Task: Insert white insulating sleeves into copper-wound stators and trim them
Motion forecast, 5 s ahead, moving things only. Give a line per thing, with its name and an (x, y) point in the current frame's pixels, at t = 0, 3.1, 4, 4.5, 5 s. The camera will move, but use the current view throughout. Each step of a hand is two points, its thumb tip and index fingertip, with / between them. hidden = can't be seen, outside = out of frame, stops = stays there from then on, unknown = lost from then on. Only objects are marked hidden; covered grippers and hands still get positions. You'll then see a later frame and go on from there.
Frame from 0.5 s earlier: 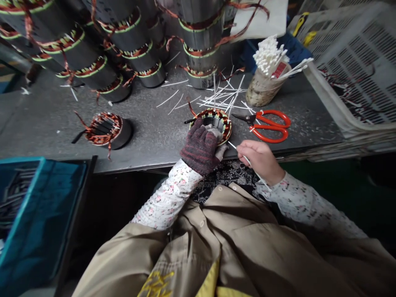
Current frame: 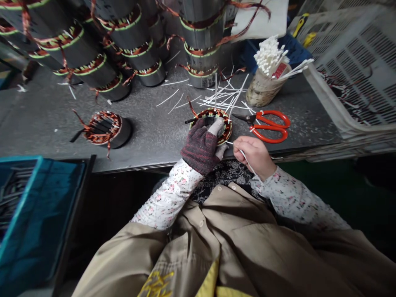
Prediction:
copper-wound stator: (212, 130) (215, 125) (212, 121) (214, 123) (211, 129)
yellow-handled awl: (309, 39) (309, 39) (332, 20) (278, 129) (248, 152)
thin white plastic strip: (241, 153) (250, 156) stops
left hand: (223, 145)/(225, 121) (225, 142)/(230, 124) (222, 139)/(225, 133) (228, 141)/(228, 131) (225, 142)/(221, 119)

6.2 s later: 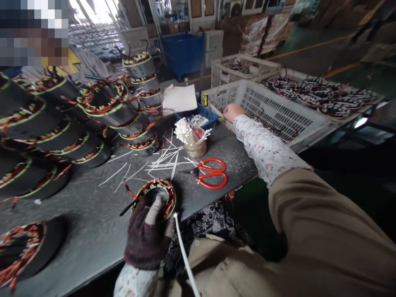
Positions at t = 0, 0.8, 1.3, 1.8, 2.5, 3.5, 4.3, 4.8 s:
copper-wound stator: (155, 202) (156, 199) (155, 203) (153, 211) (152, 209) (153, 210) (151, 209) (151, 207)
yellow-handled awl: (223, 115) (217, 111) (214, 109) stops
thin white plastic strip: (184, 256) (184, 256) (191, 267) (191, 241) (191, 220) (193, 221) (178, 206) (173, 213)
left hand: (170, 212)/(162, 197) (167, 212)/(165, 193) (170, 211)/(159, 202) (175, 217)/(158, 202) (172, 215)/(158, 199) (167, 216)/(154, 199) (169, 216)/(170, 204) (168, 219)/(173, 207)
right hand: (222, 116)/(222, 116) (208, 102)/(210, 102) (179, 289)/(178, 267) (178, 247)/(185, 248) (177, 219)/(181, 221) (166, 222)/(181, 207) (172, 214)/(183, 220) (165, 225)/(180, 228)

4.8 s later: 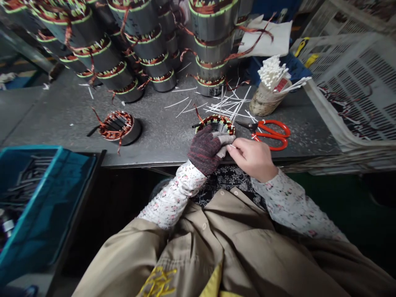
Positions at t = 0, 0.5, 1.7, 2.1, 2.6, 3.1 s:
red-handled scissors: (265, 133) (265, 133) (261, 132) (252, 138) (257, 146) (256, 150)
thin white plastic strip: (231, 145) (231, 148) (228, 129) (221, 130) (220, 131) hidden
left hand: (227, 147)/(234, 139) (228, 145)/(230, 140) (232, 153)/(227, 138) (225, 157)/(219, 145) (227, 156)/(221, 143) (221, 154)/(217, 142)
right hand: (226, 148)/(237, 157) (225, 147)/(237, 155) (270, 138)/(262, 124) (245, 136)/(242, 121) (256, 146)/(250, 133) (249, 150)/(243, 137)

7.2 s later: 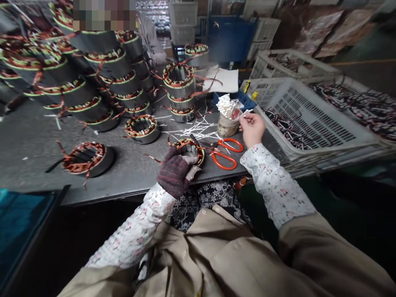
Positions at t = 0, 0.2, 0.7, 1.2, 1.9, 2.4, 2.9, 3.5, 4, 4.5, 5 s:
copper-wound stator: (189, 156) (188, 158) (188, 156) (188, 156) (186, 156) (187, 156) (191, 156) (195, 156) (197, 156) (192, 157) (192, 157)
thin white plastic strip: (243, 116) (242, 119) (210, 176) (203, 167) (203, 169) (205, 163) (204, 161) hidden hidden hidden hidden
left hand: (198, 167)/(197, 161) (200, 167)/(198, 161) (203, 169)/(195, 147) (197, 165)/(194, 150) (199, 166)/(201, 161) (198, 166)/(198, 158) (209, 170)/(206, 168) (190, 173)/(191, 167) (196, 174)/(197, 170) (202, 171)/(201, 166) (203, 171)/(200, 167)
right hand: (240, 114)/(244, 119) (242, 118)/(243, 120) (226, 194)/(220, 199) (205, 166)/(204, 169) (209, 165)/(217, 178) (206, 164)/(209, 174) (209, 138)/(210, 152) (199, 170)/(198, 169) (239, 133)/(242, 137) unknown

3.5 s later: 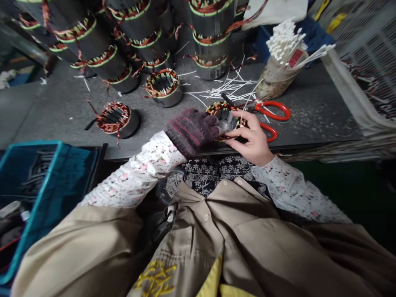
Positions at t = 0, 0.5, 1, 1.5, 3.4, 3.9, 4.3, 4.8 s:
thin white plastic strip: hidden hidden hidden hidden (249, 130) (241, 94) hidden hidden
left hand: (218, 140)/(219, 133) (225, 142)/(227, 137) (234, 138)/(233, 132) (234, 139)/(231, 134) (229, 136)/(226, 133) (238, 141)/(241, 131) (214, 136)/(222, 135) (228, 140)/(223, 138)
right hand: (229, 138)/(228, 136) (293, 90)/(296, 96) unknown

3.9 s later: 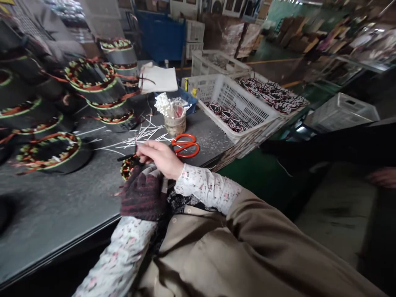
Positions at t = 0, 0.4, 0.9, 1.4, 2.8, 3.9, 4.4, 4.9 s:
copper-wound stator: (139, 171) (143, 169) (144, 169) (136, 171) (132, 173) (129, 172) (135, 168) (137, 169)
thin white plastic strip: hidden hidden (186, 111) (166, 181) (172, 192) (154, 175) (154, 175) (159, 174)
left hand: (161, 182)/(160, 172) (133, 189)/(144, 183) (147, 187)/(143, 187) (157, 180)/(147, 177) (150, 182)/(133, 161) (149, 178)/(150, 170) (148, 177)/(151, 168) unknown
right hand: (138, 146)/(141, 157) (157, 183)/(154, 184) (188, 100)/(190, 106) (179, 186)/(173, 194) (148, 181)/(161, 188) (153, 175)/(163, 182) (151, 174)/(161, 184) (158, 157)/(167, 170)

